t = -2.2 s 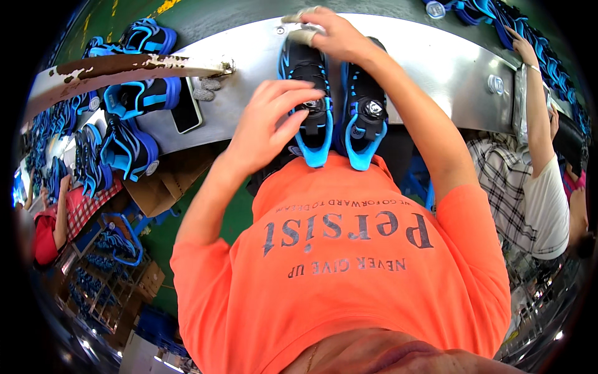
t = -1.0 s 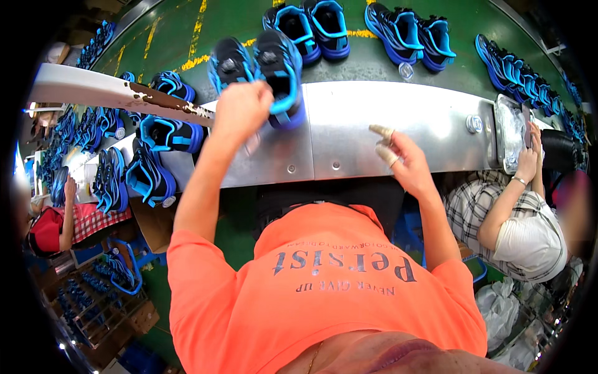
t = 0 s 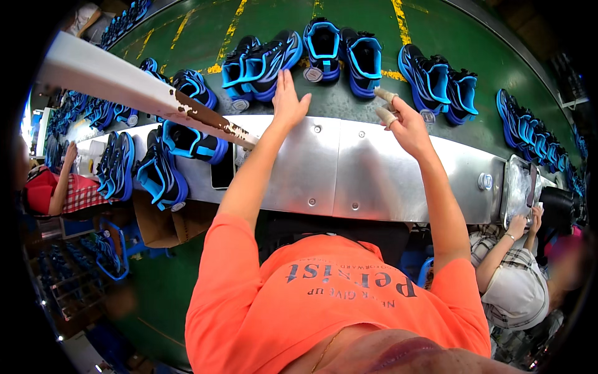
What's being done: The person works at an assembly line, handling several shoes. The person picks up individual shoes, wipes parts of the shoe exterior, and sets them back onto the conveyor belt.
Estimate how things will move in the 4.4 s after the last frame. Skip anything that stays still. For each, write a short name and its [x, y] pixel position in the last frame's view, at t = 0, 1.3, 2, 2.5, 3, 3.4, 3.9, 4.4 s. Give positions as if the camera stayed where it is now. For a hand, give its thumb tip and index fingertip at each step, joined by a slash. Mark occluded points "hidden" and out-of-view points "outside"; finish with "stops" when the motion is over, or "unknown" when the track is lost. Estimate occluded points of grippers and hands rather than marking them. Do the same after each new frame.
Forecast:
black and blue sneaker: [322, 49] [322, 187] [320, 184] [320, 187] [323, 186] stops
black and blue sneaker: [363, 62] [363, 196] [364, 193] [365, 195] [366, 196] [368, 199] [370, 198] [366, 195]
left hand: [307, 93]/[288, 70] [323, 199]/[335, 182] [335, 210]/[343, 186] [344, 209]/[342, 182] [345, 198]/[345, 194] [349, 200]/[348, 191] [350, 203]/[359, 194] [366, 223]/[371, 224]
right hand: [379, 111]/[377, 92] [369, 197]/[367, 180] [372, 217]/[360, 200] [376, 215]/[367, 192] [382, 211]/[370, 197] [384, 219]/[375, 204] [377, 211]/[375, 192] [369, 216]/[363, 200]

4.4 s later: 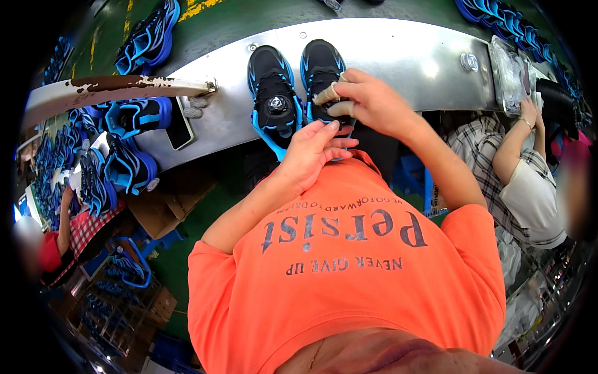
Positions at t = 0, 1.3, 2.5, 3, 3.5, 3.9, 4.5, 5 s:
black and blue sneaker: [274, 98] [274, 98] [274, 98] [274, 98] [280, 107] [286, 105] [284, 105] [280, 105]
left hand: [335, 122]/[344, 124] [336, 125]/[347, 125] [335, 122]/[344, 126] [339, 118]/[350, 125] [292, 115]/[293, 98] [289, 112]/[293, 80] [289, 112]/[290, 79] [290, 125]/[294, 95]
right hand: [337, 114]/[323, 98] [332, 113]/[324, 95] [338, 116]/[322, 104] [339, 110]/[330, 93] [302, 69]/[295, 52] [260, 75]/[260, 48] [261, 74]/[256, 53] [262, 72]/[255, 55]

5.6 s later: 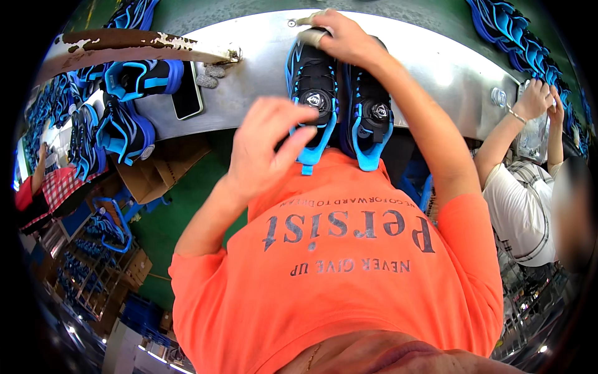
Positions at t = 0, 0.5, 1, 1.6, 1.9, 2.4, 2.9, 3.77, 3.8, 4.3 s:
black and blue sneaker: [313, 96] [298, 70] outside stops
black and blue sneaker: [369, 105] [356, 91] outside stops
black and blue sneaker: hidden outside outside [298, 85] [303, 93] [298, 72] [302, 60] [302, 66] stops
black and blue sneaker: hidden hidden [414, 4] [354, 100] [355, 104] [347, 90] [352, 99] stops
left hand: [305, 140]/[314, 112] [335, 116]/[328, 113] outside [300, 91]/[310, 67] [309, 115]/[324, 92] [305, 79]/[320, 67] [313, 73]/[312, 45] [313, 77]/[318, 50] [312, 78]/[317, 50] [307, 75]/[314, 45]
right hand: [302, 36]/[301, 19] outside outside [376, 112]/[363, 78] [370, 112]/[360, 83] [353, 105]/[343, 84] [355, 130]/[342, 104] [354, 123]/[338, 100] [354, 125]/[338, 102] [354, 117]/[341, 95]

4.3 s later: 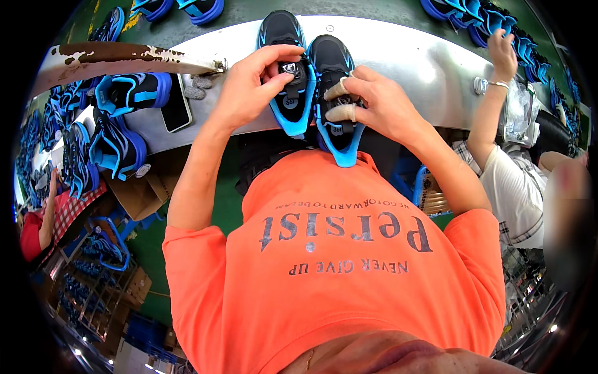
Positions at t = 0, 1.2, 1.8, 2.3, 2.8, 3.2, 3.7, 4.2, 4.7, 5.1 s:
black and blue sneaker: [287, 73] [287, 73] [291, 74] [290, 74] [290, 75] [285, 73] [285, 72] [287, 72] outside outside
black and blue sneaker: [336, 98] [337, 95] [340, 101] [340, 101] [340, 101] [340, 101] [340, 101] [340, 101] outside outside
left hand: [294, 81]/[299, 51] [341, 132]/[351, 132] [304, 73]/[300, 55] [303, 82]/[302, 54] [279, 86]/[287, 78] [282, 101]/[294, 102] [287, 102]/[300, 97] [320, 130]/[326, 119] outside [310, 28]/[306, 22]
right hand: [342, 118]/[328, 98] [346, 120]/[334, 98] [328, 47]/[323, 31] [283, 37]/[276, 11] [297, 36]/[282, 21] [291, 83]/[279, 73] [292, 88]/[280, 69] [297, 70]/[288, 55] [407, 12]/outside outside

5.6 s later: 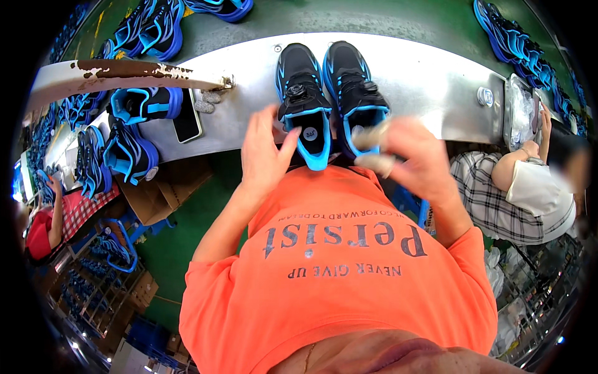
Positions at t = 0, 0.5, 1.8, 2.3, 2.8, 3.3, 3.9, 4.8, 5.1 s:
black and blue sneaker: [304, 103] [306, 114] [297, 89] [299, 87] [303, 84] [310, 91] stops
black and blue sneaker: [355, 98] [355, 120] [348, 107] [354, 106] [355, 108] [357, 116] [357, 115] stops
left hand: [296, 128]/[280, 107] [313, 137]/[325, 115] [336, 128]/[320, 74] [331, 121]/[315, 70] [312, 82]/[311, 75] [325, 107]/[327, 102] [323, 101]/[329, 80] [356, 147]/[363, 153] [360, 143]/[367, 144]
right hand: [366, 169]/[354, 137] [363, 120]/[357, 102] [361, 127]/[344, 108] [358, 130]/[348, 102] [364, 125]/[345, 110] [358, 142]/[345, 125] [364, 140]/[347, 117] [359, 134]/[352, 118] [360, 134]/[351, 115]

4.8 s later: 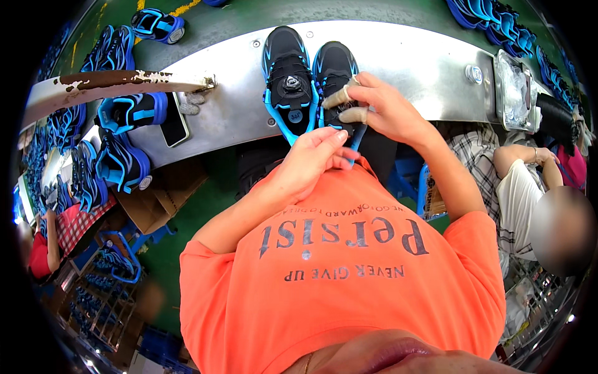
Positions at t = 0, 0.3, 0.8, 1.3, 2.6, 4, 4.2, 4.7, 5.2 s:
black and blue sneaker: [290, 86] [290, 86] [290, 86] [290, 86] [290, 86] [302, 108] [301, 106] [303, 109] [301, 103]
black and blue sneaker: [337, 98] [339, 98] [341, 101] [338, 107] [338, 99] [349, 109] stops
left hand: [342, 135]/[350, 140] [345, 130]/[354, 131] [345, 132]/[355, 134] [175, 287]/[315, 273] [341, 136]/[354, 142] [307, 122]/[314, 89] [305, 119]/[311, 90] [303, 123]/[317, 99] [297, 124]/[312, 133]
right hand: [343, 122]/[335, 105] [345, 121]/[334, 103] [346, 119]/[336, 101] [366, 88]/[357, 83] [352, 120]/[336, 96] [271, 63]/[268, 46] [272, 62]/[270, 46] [275, 60]/[273, 45] [284, 51]/[280, 39]

